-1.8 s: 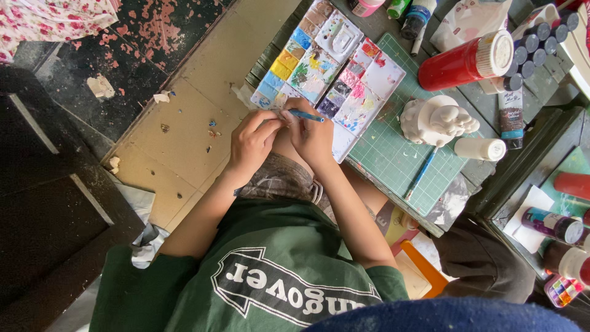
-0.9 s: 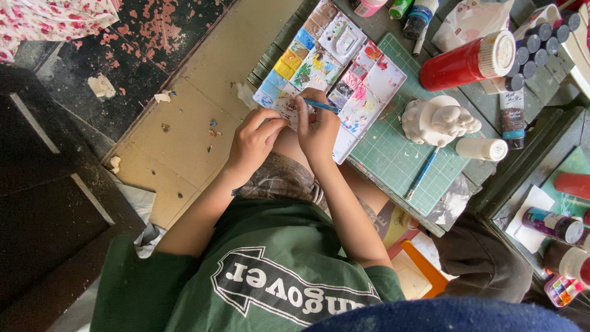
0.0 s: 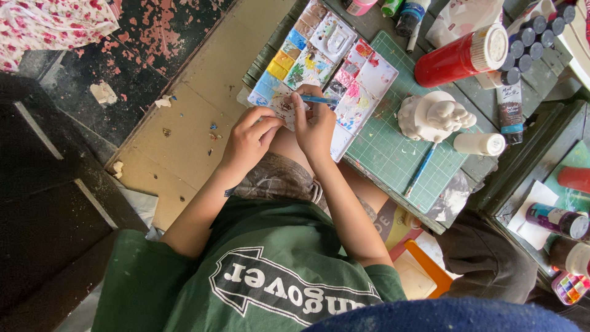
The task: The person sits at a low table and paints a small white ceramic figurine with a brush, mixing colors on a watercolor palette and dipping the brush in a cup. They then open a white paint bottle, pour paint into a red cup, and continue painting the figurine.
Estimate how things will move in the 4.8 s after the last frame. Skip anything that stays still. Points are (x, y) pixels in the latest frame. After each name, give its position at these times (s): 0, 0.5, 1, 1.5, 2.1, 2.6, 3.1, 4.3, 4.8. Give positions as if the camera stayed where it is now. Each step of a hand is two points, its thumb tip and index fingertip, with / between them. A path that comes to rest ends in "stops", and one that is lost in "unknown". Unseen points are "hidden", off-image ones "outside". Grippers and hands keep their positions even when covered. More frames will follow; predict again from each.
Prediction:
blue-handled paint tool: (314, 100) (326, 101) (322, 100) (308, 103) (313, 94) (311, 98) (311, 90) (325, 92) (318, 92)
left hand: (276, 128)/(280, 123) (272, 101)/(267, 93) (259, 92)/(257, 88) (261, 104)/(260, 96) (267, 104)/(265, 98) (269, 104)/(266, 98) (269, 103)/(268, 96) (268, 93)/(261, 91) (267, 104)/(263, 93)

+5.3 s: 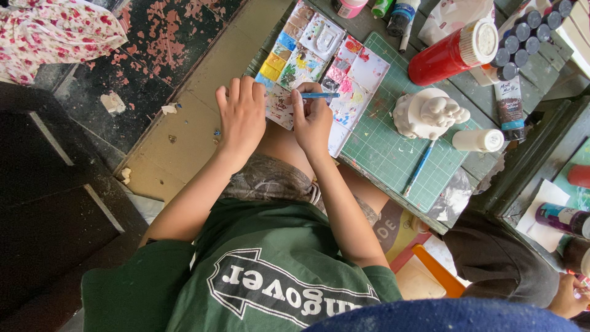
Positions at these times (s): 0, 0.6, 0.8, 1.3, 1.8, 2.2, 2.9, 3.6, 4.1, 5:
blue-handled paint tool: (316, 95) (309, 97) (309, 98) (301, 100) (298, 97) (290, 99) (300, 68) (268, 85) (296, 112) (314, 91)
left hand: (262, 97)/(259, 93) (247, 86)/(243, 83) (244, 94)/(241, 91) (242, 104)/(240, 85) (271, 110)/(262, 82) stops
right hand: (295, 91)/(297, 95) (288, 95)/(291, 95) (288, 95)/(293, 95) (282, 99)/(287, 95) (283, 96)/(287, 92) (278, 97)/(284, 93) (281, 81)/(292, 79) (262, 93)/(273, 82) (278, 104)/(288, 105) (291, 86)/(297, 96)

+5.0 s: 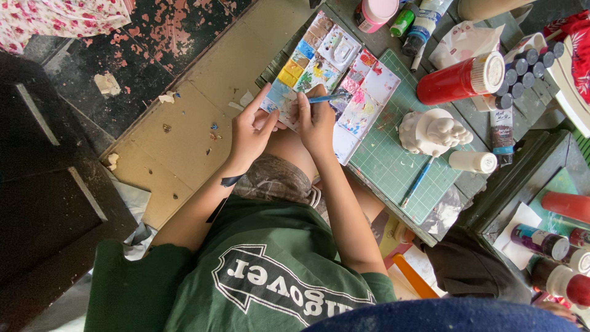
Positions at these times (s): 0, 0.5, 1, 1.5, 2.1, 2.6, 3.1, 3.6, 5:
blue-handled paint tool: (322, 99) (289, 130) (316, 111) (318, 101) (297, 118) (316, 128) (339, 109) (341, 104) (308, 99)
left hand: (277, 113)/(269, 82) (276, 113)/(270, 81) (277, 112)/(270, 82) (275, 108)/(269, 83) (280, 113)/(272, 87) (284, 114)/(274, 90) (276, 100)/(276, 103) (276, 99)/(274, 93) (266, 112)/(269, 91)
right hand: (300, 92)/(304, 102) (279, 113)/(282, 113) (295, 100)/(295, 99) (295, 95)/(299, 106) (283, 107)/(293, 115) (302, 103)/(306, 107) (318, 95)/(315, 105) (323, 90)/(317, 101) (288, 99)/(293, 100)

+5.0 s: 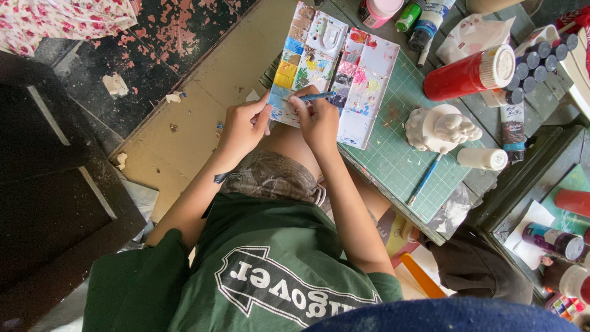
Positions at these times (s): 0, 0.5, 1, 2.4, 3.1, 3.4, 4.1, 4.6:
blue-handled paint tool: (313, 97) (316, 96) (320, 95) (308, 96) (309, 89) (307, 94) (332, 85) (337, 84)
left hand: (271, 110)/(273, 89) (269, 107)/(271, 91) (267, 107)/(265, 81) (263, 104)/(265, 99) (268, 106)/(264, 74) (269, 108)/(271, 89) (270, 108)/(274, 104) (264, 109)/(264, 108)
right hand: (292, 97)/(298, 97) (295, 100)/(297, 99) (297, 95)/(296, 101) (288, 97)/(291, 97) (286, 89)/(288, 88) (291, 94)/(292, 96) (308, 77)/(303, 83) (314, 76)/(310, 81)

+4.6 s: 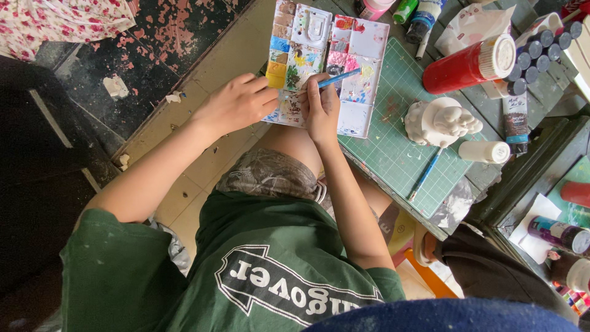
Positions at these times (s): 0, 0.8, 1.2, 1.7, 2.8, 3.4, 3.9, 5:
blue-handled paint tool: (335, 79) (341, 77) (295, 123) (322, 152) (348, 147) (336, 127) (309, 112) (312, 100)
left hand: (263, 106)/(263, 105) (236, 120)/(218, 112) (262, 149)/(259, 139) (269, 164)/(265, 153) (230, 131)/(224, 123) (259, 122)/(255, 121) (239, 125)/(240, 114) (273, 120)/(269, 95)
right hand: (312, 71)/(308, 77) (315, 75)/(312, 80) (273, 132)/(277, 132) (302, 154)/(303, 154) (327, 142)/(332, 139) (314, 125)/(319, 122) (287, 111)/(297, 109) (296, 102)/(299, 99)

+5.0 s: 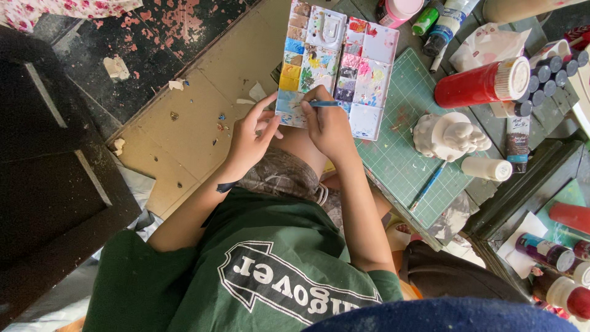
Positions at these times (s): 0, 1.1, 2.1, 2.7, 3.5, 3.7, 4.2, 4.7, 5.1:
blue-handled paint tool: (321, 103) (313, 95) (310, 108) (310, 96) (318, 94) (321, 93) (334, 92) (331, 93) (348, 96)
left hand: (280, 120)/(277, 94) (282, 122)/(278, 95) (282, 122)/(278, 95) (282, 123)/(276, 94) (275, 115)/(273, 91) (276, 111)/(278, 101) (276, 100)/(277, 98) (283, 92)/(279, 87) (278, 79)/(274, 74)
right hand: (305, 104)/(308, 101) (293, 97)/(300, 98) (293, 101)/(297, 105) (290, 98)/(293, 99) (296, 96)/(295, 103) (298, 93)/(297, 102) (314, 85)/(309, 94) (314, 86)/(313, 87) (325, 84)/(321, 89)

